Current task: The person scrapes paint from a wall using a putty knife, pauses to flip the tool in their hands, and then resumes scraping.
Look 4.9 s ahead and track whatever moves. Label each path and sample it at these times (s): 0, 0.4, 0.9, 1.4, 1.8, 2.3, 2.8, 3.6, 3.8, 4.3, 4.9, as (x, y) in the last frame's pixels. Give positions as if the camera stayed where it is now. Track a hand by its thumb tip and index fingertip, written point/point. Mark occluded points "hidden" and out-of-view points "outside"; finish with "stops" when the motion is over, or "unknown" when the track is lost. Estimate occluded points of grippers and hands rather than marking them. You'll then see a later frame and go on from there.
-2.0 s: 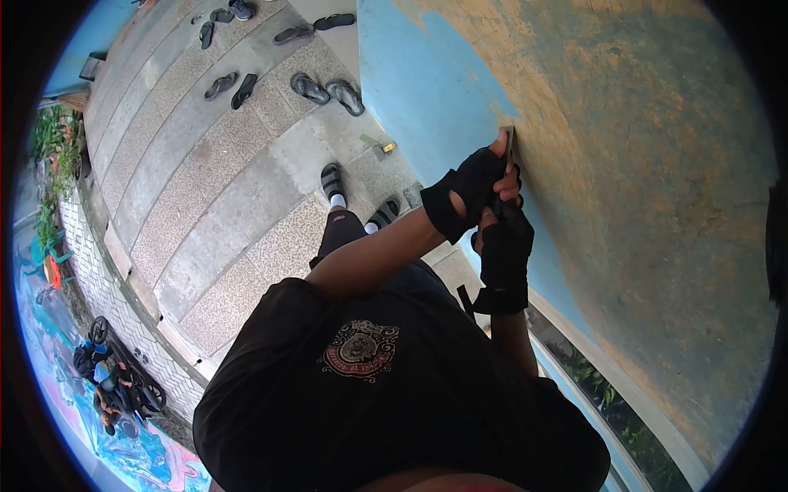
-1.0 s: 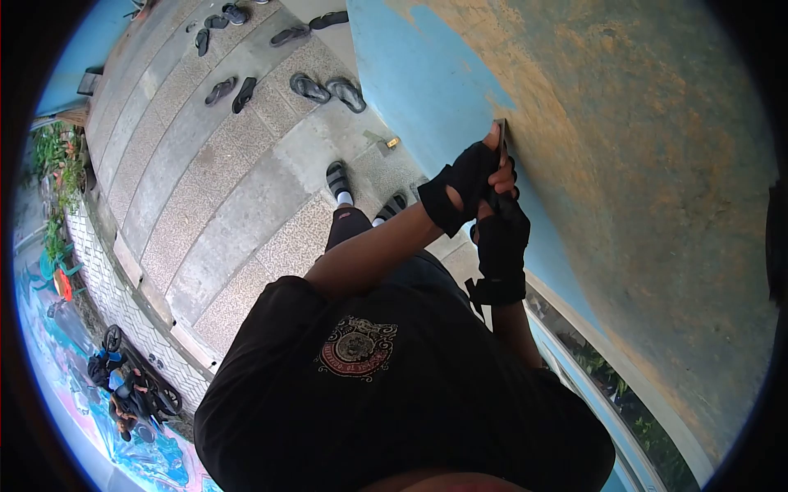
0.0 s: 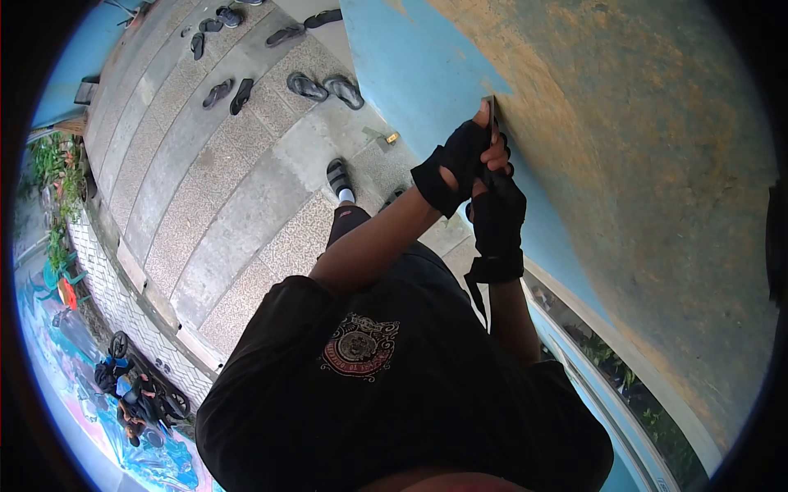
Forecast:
metal putty knife with black handle: (495, 140) (500, 149) (498, 148) (490, 136) (501, 146) (495, 138) (483, 123) (498, 137) (417, 125) (455, 136) (514, 259)
left hand: (480, 104)/(495, 140) (487, 108)/(499, 147) (484, 110)/(496, 147) (480, 103)/(492, 138) (488, 107)/(501, 143) (480, 101)/(494, 134) (470, 91)/(485, 122) (350, 106)/(348, 114) (327, 105)/(332, 113) (339, 130)/(343, 130) (463, 227)/(465, 213)
right hand: (478, 183)/(479, 179) (478, 186)/(480, 179) (476, 186)/(480, 172) (470, 177)/(472, 168) (477, 184)/(481, 173) (476, 178)/(477, 171) (468, 164)/(470, 164) (489, 166)/(502, 137) (406, 154)/(417, 126) (437, 159)/(459, 131) (495, 282)/(514, 251)

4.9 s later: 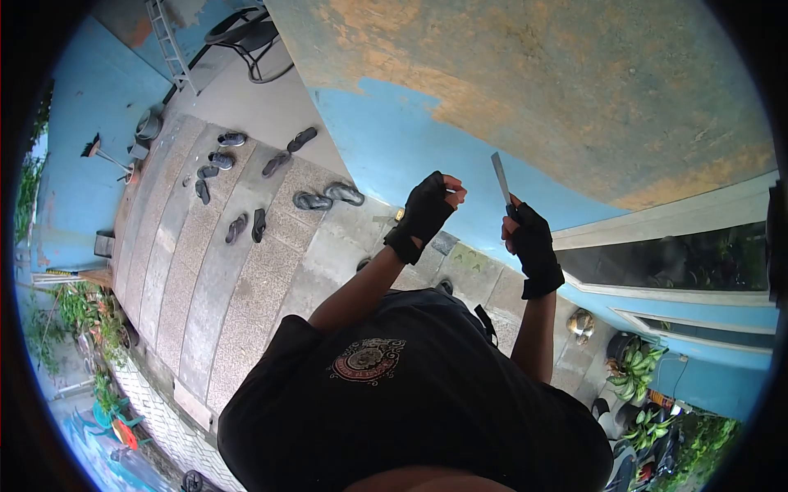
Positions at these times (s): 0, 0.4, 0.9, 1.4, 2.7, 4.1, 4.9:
metal putty knife with black handle: (507, 199) (504, 192) (474, 146) (471, 136) (462, 129) stops
left hand: (461, 195)/(457, 186) (499, 217)/(491, 181) (482, 166)/(467, 132) (451, 119)/(481, 128) (443, 114)/(462, 132) stops
right hand: (504, 221)/(505, 196) (503, 219)/(500, 189) (478, 176)/(471, 148) (472, 162)/(474, 160) (470, 165)/(468, 160) (465, 161)/(466, 161) (460, 163)/(462, 163)

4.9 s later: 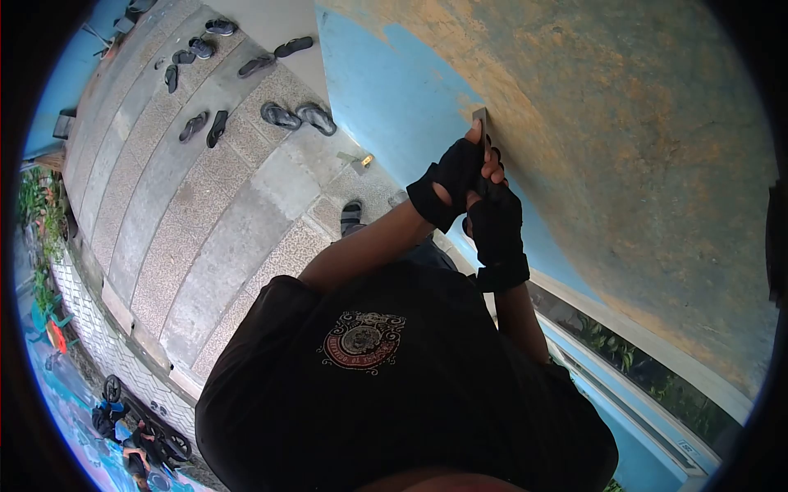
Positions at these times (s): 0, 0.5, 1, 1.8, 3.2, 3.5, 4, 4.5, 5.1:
metal putty knife with black handle: (485, 153) (474, 149) (468, 144) (458, 144) (483, 224) (481, 255) (489, 241) (457, 225) (491, 162)
left hand: (470, 121)/(484, 156) (460, 122)/(475, 155) (457, 117)/(468, 148) (445, 117)/(460, 145) (472, 219)/(484, 211) (461, 259)/(475, 241) (438, 240)/(451, 227) (388, 201)/(409, 197) (483, 120)/(495, 153)
right hand: (470, 186)/(471, 185) (464, 190)/(467, 188) (458, 184)/(465, 176) (447, 184)/(446, 172) (476, 258)/(476, 219) (476, 285)/(475, 247) (473, 270)/(485, 229) (436, 249)/(456, 214) (472, 196)/(474, 196)

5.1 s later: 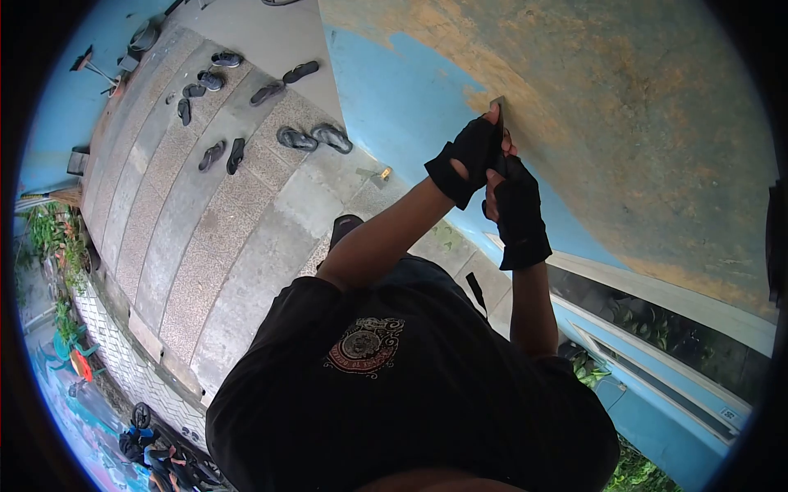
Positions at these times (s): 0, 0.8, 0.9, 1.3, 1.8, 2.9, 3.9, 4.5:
metal putty knife with black handle: (500, 141) (486, 132) (490, 134) (482, 128) (487, 132) (488, 134) (490, 129) (487, 117)
left hand: (487, 105)/(503, 134) (478, 104)/(490, 134) (477, 103)/(491, 132) (467, 98)/(486, 126) (471, 100)/(486, 129) (473, 103)/(487, 132) (481, 96)/(493, 128) (472, 87)/(487, 116)
right hand: (488, 173)/(490, 173) (485, 166)/(484, 157) (489, 166)/(490, 155) (480, 161)/(480, 150) (486, 165)/(484, 154) (480, 168)/(480, 156) (482, 169)/(481, 161) (484, 161)/(483, 152)

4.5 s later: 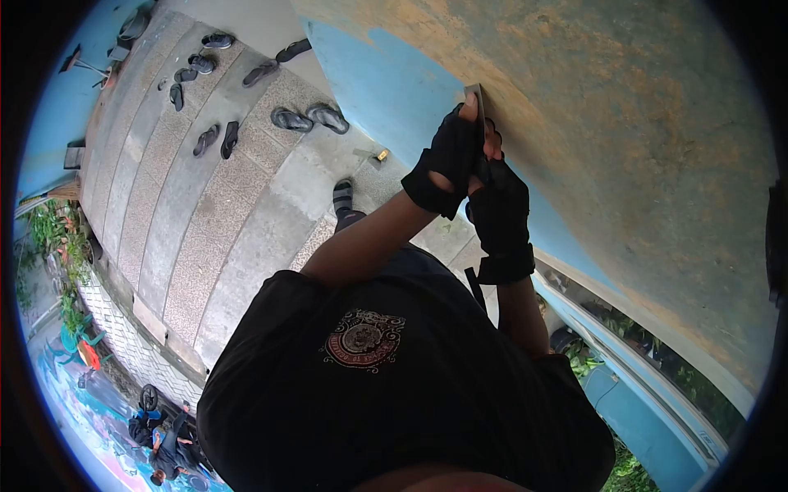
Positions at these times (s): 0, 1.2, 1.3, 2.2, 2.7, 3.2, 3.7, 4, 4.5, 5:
metal putty knife with black handle: (481, 132) (483, 142) (486, 147) (475, 141) (468, 134) (460, 126) (498, 178) (475, 174) (480, 195) (499, 265)
left hand: (465, 96)/(481, 132) (470, 110)/(486, 144) (477, 110)/(490, 146) (461, 107)/(474, 144) (456, 101)/(469, 135) (444, 90)/(459, 121) (409, 149)/(422, 158) (426, 161)/(430, 164) (432, 195)/(410, 199) (445, 254)/(433, 248)
right hand: (475, 182)/(475, 170) (472, 187)/(471, 174) (480, 188)/(480, 174) (465, 185)/(468, 169) (466, 176)/(466, 156) (454, 164)/(458, 154) (489, 217)/(494, 180) (476, 213)/(481, 173) (472, 227)/(478, 190) (481, 291)/(503, 266)

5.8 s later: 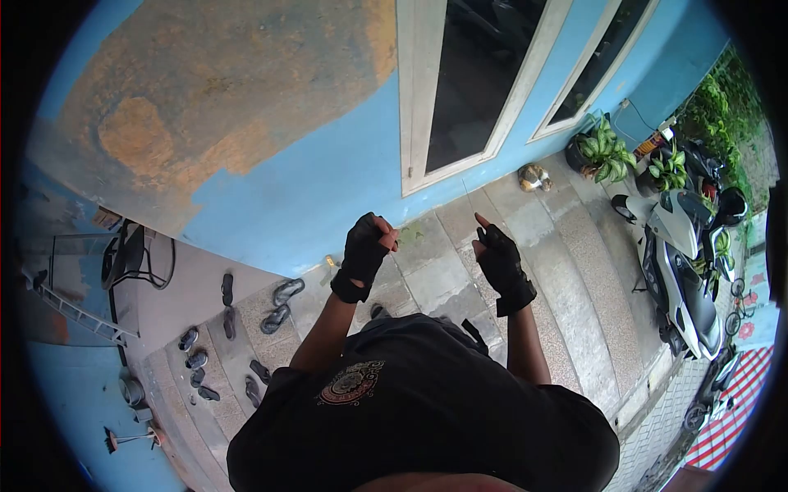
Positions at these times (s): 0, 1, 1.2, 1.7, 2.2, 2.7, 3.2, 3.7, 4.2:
metal putty knife with black handle: (477, 221) (540, 358) (529, 374) (577, 402) (583, 382) (551, 295) (482, 199) (435, 88) outside
left hand: (395, 233)/(385, 234) (487, 318)/(482, 312) (482, 342)/(475, 335) (521, 376)/(519, 370) (499, 361)/(513, 354) (428, 266)/(420, 268) (333, 187)/(327, 150) (304, 109)/(267, 76) outside
right hand: (476, 247)/(477, 217) (522, 374)/(540, 358) (509, 390)/(526, 374) (559, 417)/(575, 400) (569, 398)/(580, 380) (542, 311)/(545, 293) (476, 217)/(480, 193) (447, 114)/(439, 81) outside

